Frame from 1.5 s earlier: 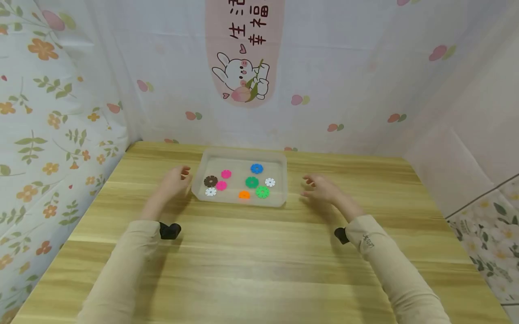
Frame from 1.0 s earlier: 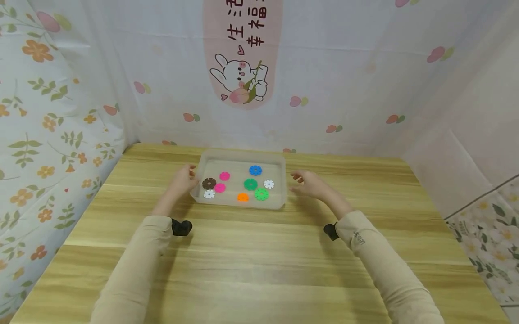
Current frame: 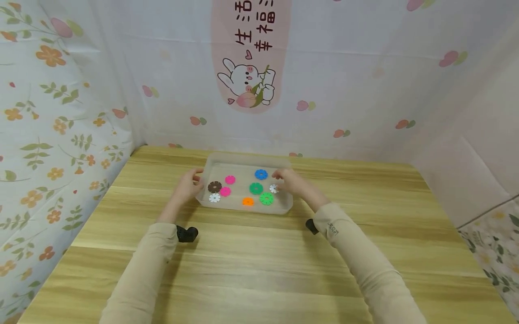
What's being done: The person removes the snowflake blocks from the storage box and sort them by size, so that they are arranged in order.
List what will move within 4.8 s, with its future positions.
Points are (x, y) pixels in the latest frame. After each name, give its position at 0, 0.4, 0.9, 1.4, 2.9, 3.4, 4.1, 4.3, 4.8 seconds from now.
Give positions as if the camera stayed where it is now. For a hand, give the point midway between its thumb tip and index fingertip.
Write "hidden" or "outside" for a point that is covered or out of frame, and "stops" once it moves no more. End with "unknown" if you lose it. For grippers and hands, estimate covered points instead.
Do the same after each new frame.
small white snowflake block: (274, 188) (274, 188) (273, 188) (273, 186) (302, 178) stops
right hand: (277, 183) (276, 188) (275, 189) (275, 189) (305, 176) (304, 179) (306, 174) (302, 171) (283, 165)

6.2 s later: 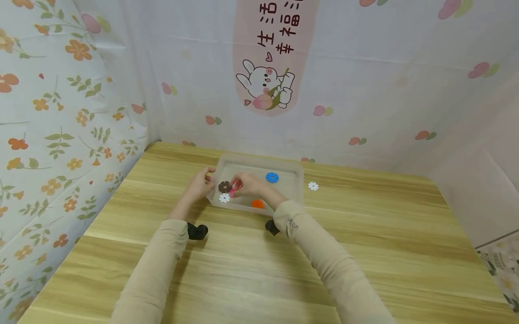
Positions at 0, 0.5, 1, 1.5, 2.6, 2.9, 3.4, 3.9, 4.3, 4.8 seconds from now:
small white snowflake block: (224, 197) (224, 197) (222, 197) (223, 197) (257, 190) (267, 187) (281, 184) (297, 183) (308, 183) (322, 187)
right hand: (233, 192) (227, 197) (225, 199) (227, 198) (260, 189) (271, 187) (282, 184) (300, 182) (309, 182) (324, 186)

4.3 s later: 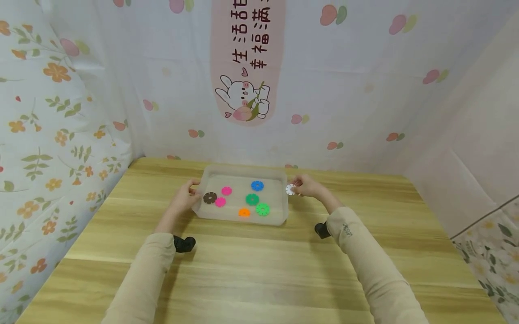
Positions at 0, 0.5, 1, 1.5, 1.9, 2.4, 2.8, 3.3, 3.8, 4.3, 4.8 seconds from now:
small white snowflake block: (290, 189) (305, 192) (312, 191) stops
right hand: (291, 188) (307, 190) (316, 191) (315, 193) (315, 192) (314, 189) (309, 183) (294, 178) (275, 177) (258, 179) (244, 179)

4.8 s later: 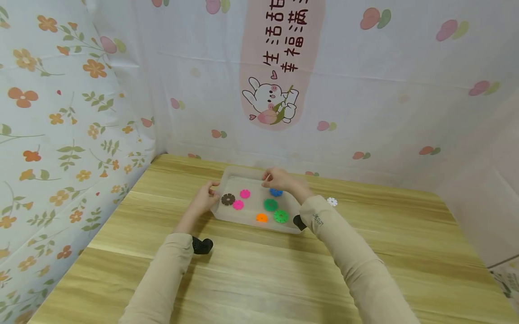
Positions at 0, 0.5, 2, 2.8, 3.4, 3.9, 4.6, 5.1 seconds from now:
small pink snowflake block: (245, 194) (245, 194) (250, 192) (267, 195) (287, 194) (307, 191) (337, 201) (347, 200)
right hand: (265, 183) (256, 190) (253, 196) (267, 195) (285, 195) (307, 191) (337, 199) (348, 200)

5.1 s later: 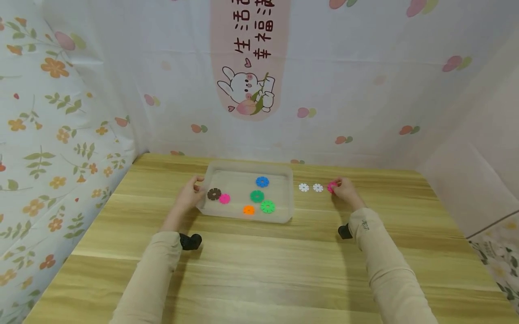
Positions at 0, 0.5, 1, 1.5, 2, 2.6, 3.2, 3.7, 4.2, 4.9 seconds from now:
right hand: (334, 186) (332, 187) (335, 181) (315, 174) (288, 168) (255, 172) (233, 189) (227, 195) (226, 198) (237, 195)

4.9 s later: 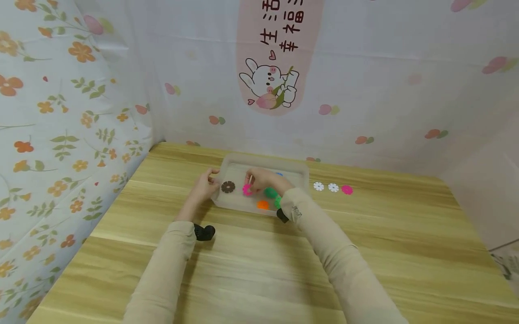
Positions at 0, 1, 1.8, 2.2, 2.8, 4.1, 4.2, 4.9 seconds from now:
small pink snowflake block: (248, 190) (276, 188) (293, 184) (299, 182) (311, 182) (358, 189) stops
right hand: (252, 190) (275, 187) (292, 182) (298, 180) (314, 178) (363, 185) stops

